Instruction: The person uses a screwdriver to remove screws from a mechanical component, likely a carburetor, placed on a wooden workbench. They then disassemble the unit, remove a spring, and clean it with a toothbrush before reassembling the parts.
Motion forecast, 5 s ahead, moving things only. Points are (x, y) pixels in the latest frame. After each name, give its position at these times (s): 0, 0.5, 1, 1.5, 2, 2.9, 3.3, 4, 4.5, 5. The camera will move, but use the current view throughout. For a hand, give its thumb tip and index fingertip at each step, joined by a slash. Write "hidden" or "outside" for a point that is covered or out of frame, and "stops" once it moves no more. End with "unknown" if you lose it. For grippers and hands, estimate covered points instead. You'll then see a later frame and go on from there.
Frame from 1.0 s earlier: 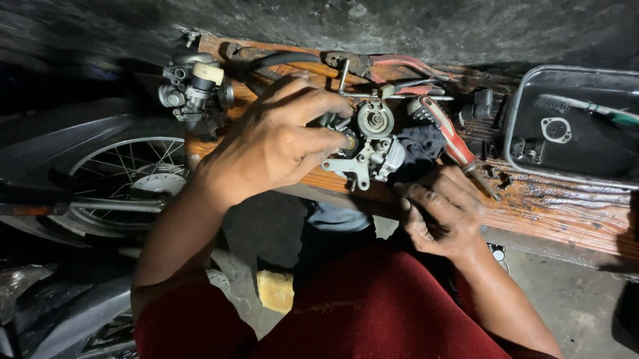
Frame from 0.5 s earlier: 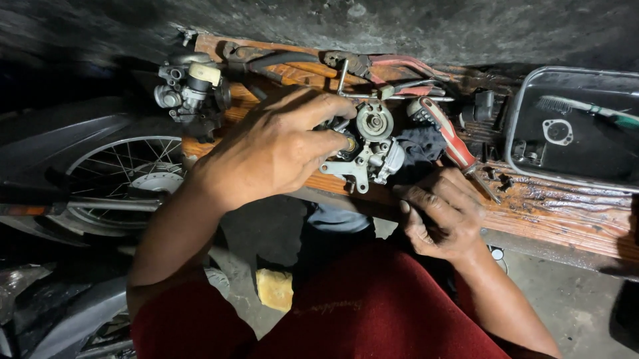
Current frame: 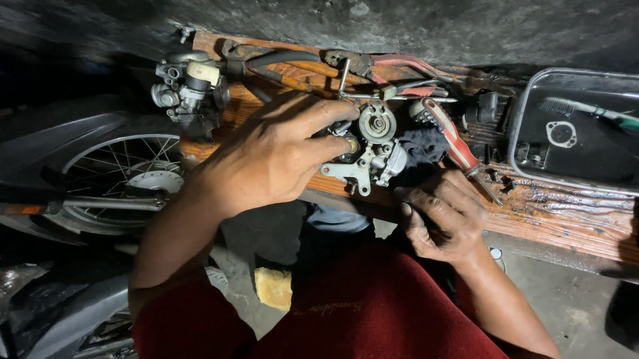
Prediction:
silver carburetor with round throttle pulley and bracket: (366, 150) (365, 150) (364, 151) (358, 151) (368, 166) (371, 177) (371, 178) (369, 178) (365, 167) (363, 158)
left hand: (326, 152)/(346, 149) (327, 152)/(337, 151) (327, 155)/(334, 150) (343, 206)/(339, 106) (361, 200)/(357, 141) (361, 209)/(363, 188) (361, 209)/(363, 192) (362, 207)/(363, 188) (355, 202)/(356, 168) (354, 192)/(350, 157)
right hand: (407, 204)/(401, 191) (407, 209)/(400, 193) (407, 206)/(398, 196) (408, 209)/(402, 197) (408, 210)/(403, 196) (408, 212)/(406, 203) stops

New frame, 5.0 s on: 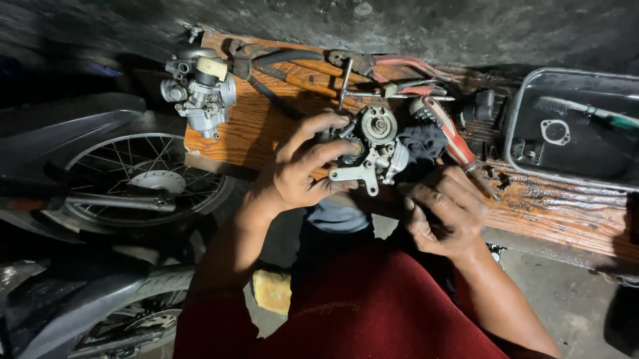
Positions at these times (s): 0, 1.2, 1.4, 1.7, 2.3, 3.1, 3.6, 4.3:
left hand: (357, 183)/(354, 148) (353, 176)/(357, 145) (354, 177)/(359, 142) (355, 177)/(358, 148) (356, 176)/(359, 147) (367, 187)/(374, 138) (437, 253)/(450, 248) (455, 214)/(471, 205)
right hand: (410, 201)/(407, 195) (410, 199)/(408, 194) (410, 200)/(409, 194) (409, 201)/(407, 193) (410, 201)/(408, 194) (432, 200)/(422, 192) (463, 205)/(455, 190) (478, 212)/(485, 208)

